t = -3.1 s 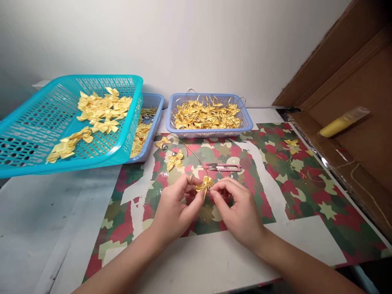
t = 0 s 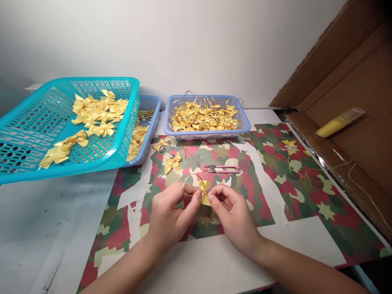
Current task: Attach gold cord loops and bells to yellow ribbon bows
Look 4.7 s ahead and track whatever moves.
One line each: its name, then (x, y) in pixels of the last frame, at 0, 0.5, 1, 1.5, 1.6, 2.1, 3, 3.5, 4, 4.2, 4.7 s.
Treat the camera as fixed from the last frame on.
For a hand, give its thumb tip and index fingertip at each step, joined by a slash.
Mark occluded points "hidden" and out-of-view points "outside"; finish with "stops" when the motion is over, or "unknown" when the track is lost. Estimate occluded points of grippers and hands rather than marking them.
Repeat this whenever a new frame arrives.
left hand: (198, 191)/(196, 202) (198, 193)/(199, 201) (200, 194)/(200, 198) (199, 194)/(199, 198) (198, 194)/(199, 198) (200, 194)/(199, 200) (205, 190)/(204, 197) (205, 192)/(206, 197) (205, 194)/(200, 202) (202, 191)/(197, 200) (202, 194)/(198, 200)

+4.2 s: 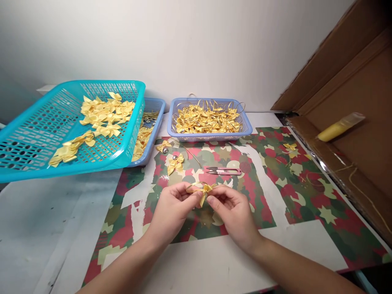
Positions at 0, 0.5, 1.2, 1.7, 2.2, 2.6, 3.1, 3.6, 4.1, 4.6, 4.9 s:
yellow ribbon bow with gold cord and bell: (206, 191) (207, 192) (206, 198) (208, 196) (205, 200) (209, 197) (208, 197) (209, 204) (205, 197) (210, 212) (202, 209)
left hand: (205, 192)/(200, 201) (204, 195)/(201, 200) (204, 200)/(203, 203) (205, 198)/(203, 204) (206, 199)/(203, 205) (204, 200)/(203, 204) (199, 201)/(200, 204) (207, 199)/(203, 204) (196, 198)/(209, 191) (212, 202)/(215, 209) (211, 195)/(211, 205)
right hand: (207, 196)/(207, 197) (208, 195)/(211, 201) (212, 202)/(210, 204) (217, 197)/(213, 203) (212, 196)/(207, 201) (221, 192)/(217, 199) (223, 192)/(220, 199) (218, 196)/(217, 203) (215, 197)/(213, 205) (214, 193)/(213, 200) (224, 174)/(226, 167)

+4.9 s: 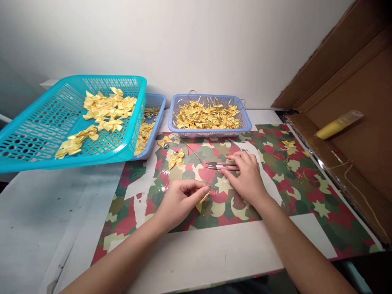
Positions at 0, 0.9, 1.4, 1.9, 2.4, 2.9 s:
yellow ribbon bow with gold cord and bell: (202, 201) (200, 193) (201, 193) (201, 192) (202, 192) (196, 196)
pink thread snips: (224, 166) (216, 184) (217, 184) (217, 183) (217, 183) (226, 167)
left hand: (210, 188)/(210, 197) (200, 183)/(203, 185) (200, 184)/(204, 185) (200, 183)/(204, 185) (201, 184)/(204, 187) (201, 182)/(203, 188)
right hand: (223, 169)/(225, 162) (221, 181)/(224, 192) (219, 181)/(224, 191) (218, 181)/(223, 190) (220, 180)/(225, 190) (220, 173)/(221, 168)

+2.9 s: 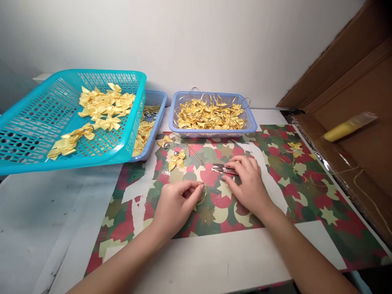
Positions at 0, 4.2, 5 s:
right hand: (223, 175)/(223, 170) (345, 176)/(341, 170) (208, 191)/(209, 197)

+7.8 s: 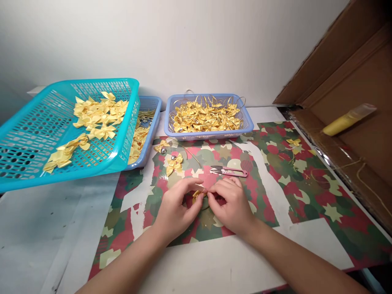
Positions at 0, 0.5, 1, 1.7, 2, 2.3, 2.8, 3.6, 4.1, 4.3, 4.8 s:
left hand: (201, 194)/(202, 183) (203, 195)/(202, 200) (205, 195)/(211, 193) (202, 194)/(205, 197) (203, 193)/(203, 197) (203, 193)/(203, 198) (202, 192)/(202, 198) (201, 192)/(202, 199) stops

